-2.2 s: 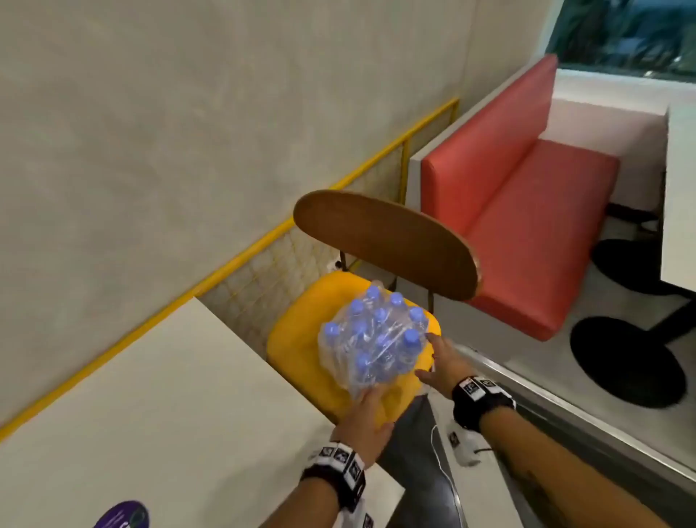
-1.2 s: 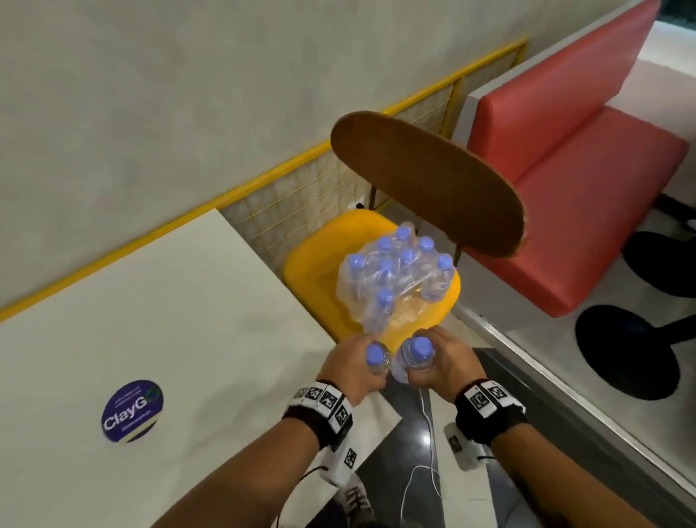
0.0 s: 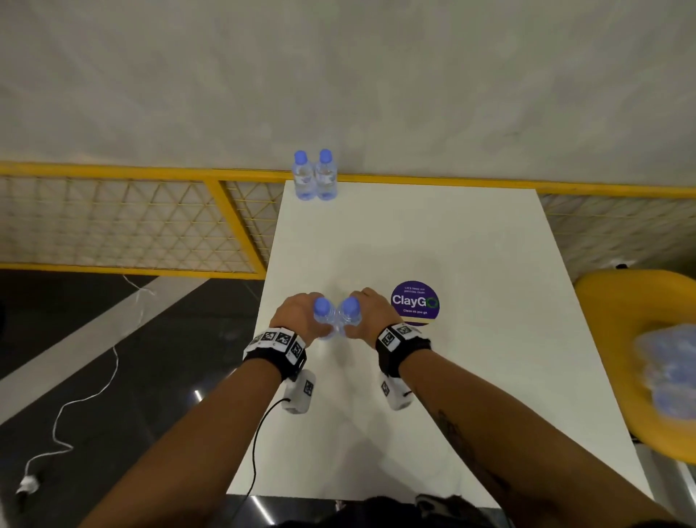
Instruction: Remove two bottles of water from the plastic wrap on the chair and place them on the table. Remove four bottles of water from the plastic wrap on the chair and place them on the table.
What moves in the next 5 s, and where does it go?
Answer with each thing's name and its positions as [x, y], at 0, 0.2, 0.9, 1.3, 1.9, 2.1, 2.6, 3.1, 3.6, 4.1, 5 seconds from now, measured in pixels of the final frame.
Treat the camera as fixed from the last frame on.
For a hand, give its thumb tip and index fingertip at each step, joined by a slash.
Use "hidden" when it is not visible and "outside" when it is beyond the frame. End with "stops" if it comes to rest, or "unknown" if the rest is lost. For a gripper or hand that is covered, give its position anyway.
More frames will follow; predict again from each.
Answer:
small blue-capped water bottle: outside outside outside outside outside outside [666, 404] [368, 367] [317, 343] [318, 340] [305, 336]
small blue-capped water bottle: outside outside outside outside outside outside [695, 446] [407, 371] [350, 344] [351, 341] [324, 343]
left hand: [332, 328]/[322, 320] [332, 330]/[322, 321] [576, 432]/[558, 412] outside outside/[695, 379] outside [678, 435]/[660, 395] [392, 379]/[370, 373] [330, 354]/[319, 344] [331, 355]/[321, 341] [632, 429]/[622, 422]
right hand: [343, 331]/[351, 316] [343, 331]/[351, 316] [608, 409]/[617, 397] outside outside outside outside [416, 399]/[427, 375] [346, 369]/[358, 347] [340, 363]/[352, 345] [639, 429]/[646, 425]

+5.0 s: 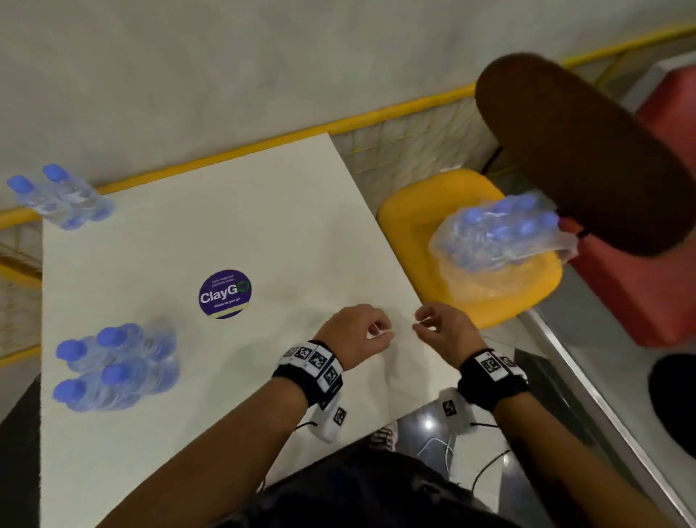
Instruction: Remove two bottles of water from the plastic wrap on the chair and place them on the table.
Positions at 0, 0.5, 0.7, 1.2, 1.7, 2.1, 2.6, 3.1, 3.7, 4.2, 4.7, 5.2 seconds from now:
small blue-capped water bottle: hidden [490, 240] [490, 240] [497, 273] [326, 293] [175, 325] [180, 323] [182, 320] [169, 331] stops
small blue-capped water bottle: hidden [520, 233] [519, 236] [527, 260] [403, 321] [217, 359] [194, 355] [192, 357] [171, 365] stops
small blue-capped water bottle: hidden [480, 220] [480, 220] [480, 220] [480, 220] [480, 220] [480, 220] [480, 220] [480, 220] [480, 220] [489, 219] [536, 260]
small blue-capped water bottle: hidden [544, 227] [544, 227] [544, 227] [544, 227] [544, 227] [544, 227] [544, 227] [544, 227] [544, 227] [527, 229] [543, 260]
left hand: [393, 336]/[389, 332] [508, 274]/[482, 266] [498, 264]/[480, 259] [510, 287]/[500, 260] [339, 313]/[328, 278] [171, 344]/[166, 319] [159, 341]/[161, 318] [142, 339]/[152, 324] [274, 312]/[288, 304] [515, 310]/[498, 275] [490, 245]/[471, 255] [519, 285]/[509, 260]
right hand: [414, 328]/[419, 322] [507, 264]/[520, 252] [506, 261]/[514, 250] [508, 269]/[527, 248] [392, 337]/[400, 309] [204, 386]/[204, 349] [173, 383]/[178, 352] [162, 386]/[172, 352] [326, 324]/[335, 313] [530, 275]/[548, 260] [507, 239]/[535, 239] [526, 277]/[539, 251]

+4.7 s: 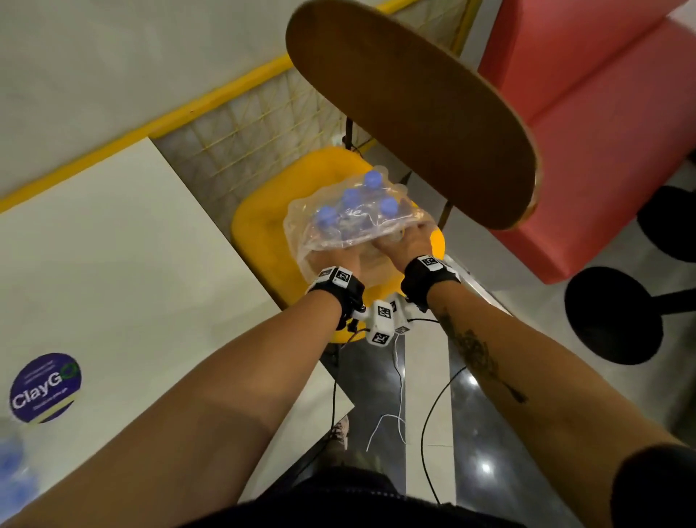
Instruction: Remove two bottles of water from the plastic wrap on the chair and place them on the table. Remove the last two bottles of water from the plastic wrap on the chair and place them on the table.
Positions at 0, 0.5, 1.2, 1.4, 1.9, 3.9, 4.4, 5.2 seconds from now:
small blue-capped water bottle: [327, 226] [372, 276] [29, 449] outside outside hidden hidden hidden
small blue-capped water bottle: [388, 217] [401, 256] [139, 457] [29, 504] outside hidden hidden hidden
small blue-capped water bottle: [352, 207] [352, 207] [352, 207] [352, 207] [352, 207] [352, 207] [363, 237] [381, 287]
small blue-capped water bottle: [373, 187] [373, 187] [373, 187] [373, 187] [373, 187] [373, 187] [383, 217] [401, 268]
left hand: [349, 246]/[338, 258] [379, 291]/[369, 261] [77, 449]/[55, 427] outside outside [365, 276]/[359, 268] unknown
right hand: [370, 232]/[406, 220] [392, 274]/[403, 241] [156, 477]/[163, 430] [53, 522]/[57, 469] outside [382, 248]/[388, 239] unknown

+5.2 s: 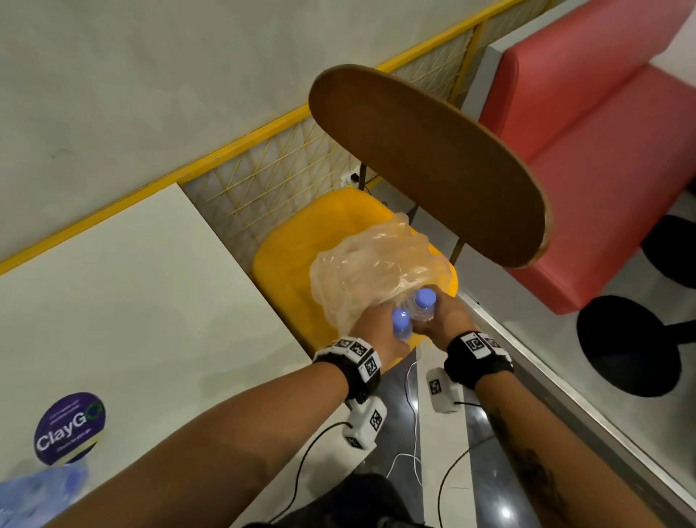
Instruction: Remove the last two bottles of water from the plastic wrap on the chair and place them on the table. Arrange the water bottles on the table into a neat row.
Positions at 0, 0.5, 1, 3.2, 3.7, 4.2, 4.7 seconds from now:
small blue-capped water bottle: [401, 323] [268, 394] [59, 449] [49, 472] stops
small blue-capped water bottle: [421, 305] [344, 404] [103, 504] [80, 503] stops
left hand: [403, 345]/[399, 323] [271, 433]/[265, 385] [51, 494]/[35, 457] outside outside outside outside
right hand: [406, 324]/[415, 299] [335, 436]/[342, 394] outside/[99, 497] outside outside outside outside

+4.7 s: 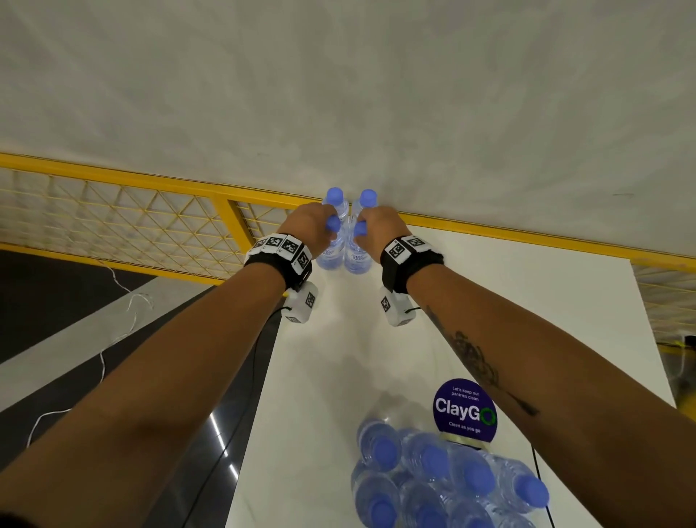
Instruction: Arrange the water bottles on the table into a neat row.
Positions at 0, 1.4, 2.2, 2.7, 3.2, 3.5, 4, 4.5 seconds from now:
small blue-capped water bottle: [332, 246] [322, 232] stops
small blue-capped water bottle: [380, 445] [389, 447] [417, 237] [396, 223] [398, 213] stops
small blue-capped water bottle: [377, 500] [370, 511] [415, 292] [398, 261] [390, 253] [394, 252] [398, 257] [398, 257]
small blue-capped water bottle: [425, 456] [425, 456] [425, 456] [425, 456] [425, 456] [425, 456] [425, 456] [438, 463]
left hand: [329, 230]/[330, 222] [372, 460]/[391, 440] [414, 219]/[424, 211] [390, 214]/[396, 212] [394, 215]/[393, 217] [392, 209]/[407, 185] [423, 353]/[446, 344] [435, 478]/[432, 468]
right hand: [365, 233]/[364, 231] [388, 510]/[378, 493] [418, 285]/[419, 278] [403, 246]/[404, 237] [398, 238]/[397, 231] [398, 249]/[408, 233] [434, 417]/[438, 390] outside/[429, 505]

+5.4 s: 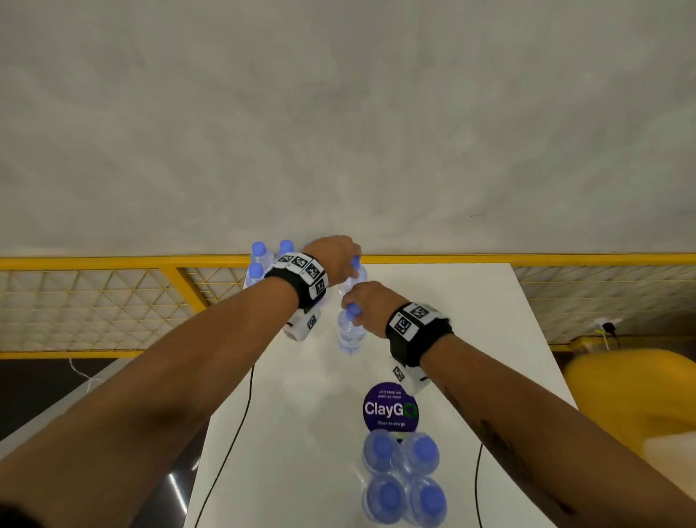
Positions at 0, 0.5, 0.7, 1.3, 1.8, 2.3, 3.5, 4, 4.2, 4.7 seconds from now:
small blue-capped water bottle: [355, 273] [335, 258] [338, 254] [337, 254] [337, 255] [337, 255] hidden hidden hidden hidden
small blue-capped water bottle: [351, 329] [336, 299] [334, 293] [335, 287] [342, 291] stops
small blue-capped water bottle: [382, 451] [382, 451] [382, 451] [382, 451] [382, 451] [383, 448] [377, 265] [359, 257] stops
small blue-capped water bottle: [385, 499] [385, 499] [385, 499] [385, 499] [385, 499] [384, 506] [376, 316] [364, 288] stops
left hand: [354, 269]/[354, 261] [336, 253]/[335, 246] [334, 253]/[334, 251] [333, 254]/[335, 254] [344, 282]/[349, 269] [381, 463]/[389, 454] [385, 258]/[378, 249] [364, 253]/[356, 251] stops
right hand: [356, 315]/[349, 308] [343, 286]/[334, 280] [326, 270]/[330, 278] [327, 264]/[329, 271] [355, 326]/[350, 305] [393, 501]/[384, 483] [379, 303]/[379, 301] [366, 276]/[365, 277] [364, 275]/[362, 275] [364, 278]/[363, 270]

